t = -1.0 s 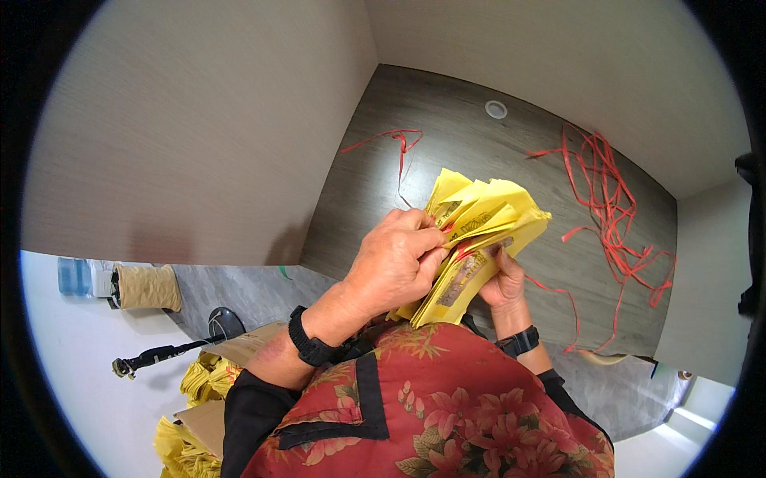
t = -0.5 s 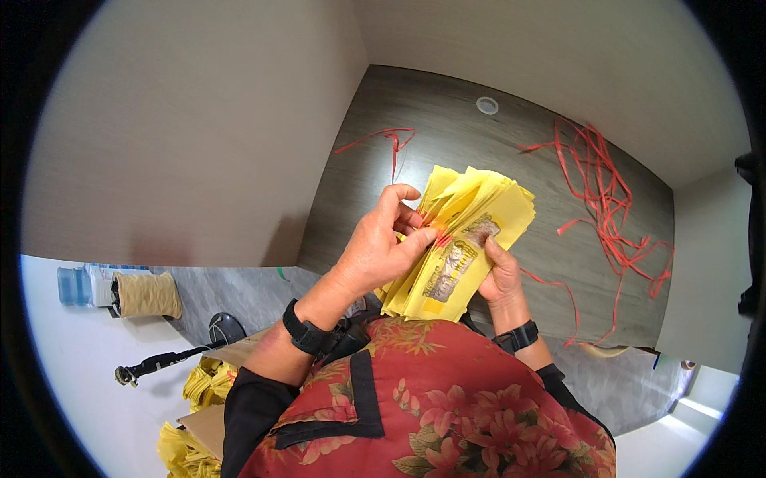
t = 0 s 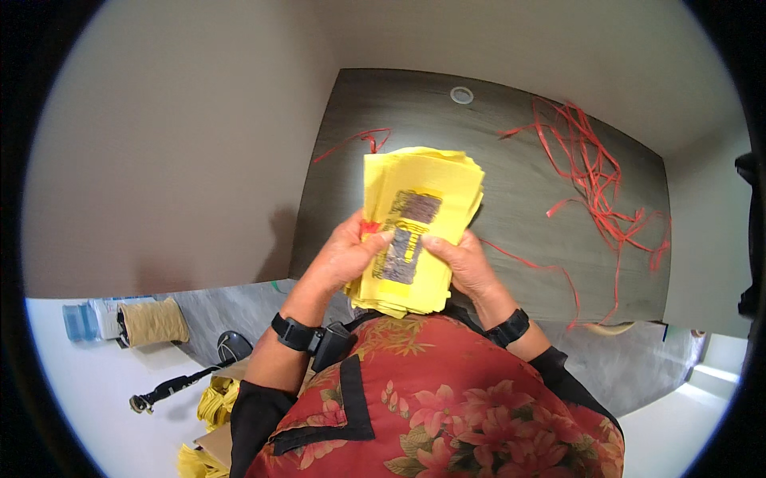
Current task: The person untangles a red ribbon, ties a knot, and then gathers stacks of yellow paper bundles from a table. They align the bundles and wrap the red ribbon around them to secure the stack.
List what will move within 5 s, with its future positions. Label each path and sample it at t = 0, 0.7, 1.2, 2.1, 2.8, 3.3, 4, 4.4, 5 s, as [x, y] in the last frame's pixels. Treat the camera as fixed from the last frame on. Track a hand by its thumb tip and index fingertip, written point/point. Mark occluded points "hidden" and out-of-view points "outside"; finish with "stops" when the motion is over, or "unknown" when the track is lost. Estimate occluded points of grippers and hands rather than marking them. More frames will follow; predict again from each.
thick stack of yellow joss paper: [415, 229] [435, 226] [429, 221] [294, 269] [294, 269] [294, 269] [294, 269] [294, 269] hidden
foil-printed yellow joss paper sheets: hidden hidden hidden [112, 171] [112, 171] [112, 171] [112, 171] [120, 163] [129, 152]
left hand: [394, 234]/[394, 213] [417, 226]/[408, 214] [406, 228]/[389, 206] [282, 316]/[289, 298] [175, 252]/[176, 242] [115, 214]/[115, 207] [119, 193]/[114, 181] [126, 185]/[122, 174] [137, 173]/[133, 160]
right hand: [426, 237]/[421, 218] [448, 244]/[452, 240] [451, 248]/[461, 245] [326, 266]/[332, 265] [307, 276]/[313, 268] [295, 292]/[307, 289] [247, 285]/[265, 282] [237, 281]/[252, 279] [228, 280]/[241, 276]

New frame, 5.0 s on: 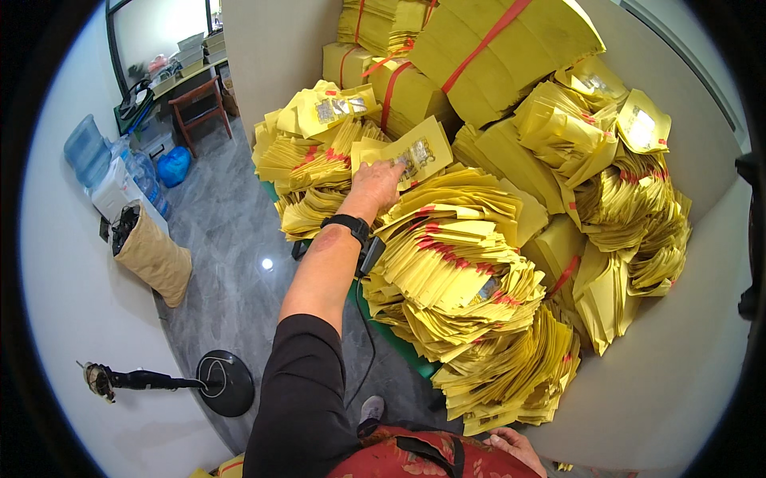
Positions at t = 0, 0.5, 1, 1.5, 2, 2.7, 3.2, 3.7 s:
foil-printed yellow joss paper sheets: [408, 157] [412, 133] [515, 238] [530, 297] [539, 315] [529, 346] [530, 351] [536, 360]
left hand: [393, 191]/[399, 168] [390, 165]/[394, 155] [476, 295]/[498, 277] [507, 336]/[518, 325] [513, 350]/[523, 333] [512, 334]/[519, 301] [504, 335]/[502, 313] [517, 350]/[521, 320]
right hand: [493, 439]/[490, 434] [492, 416]/[491, 409] [515, 352]/[527, 317] [545, 330]/[529, 315] [558, 335]/[544, 318] [550, 354]/[543, 337] [557, 355]/[550, 340] [546, 364]/[550, 351]

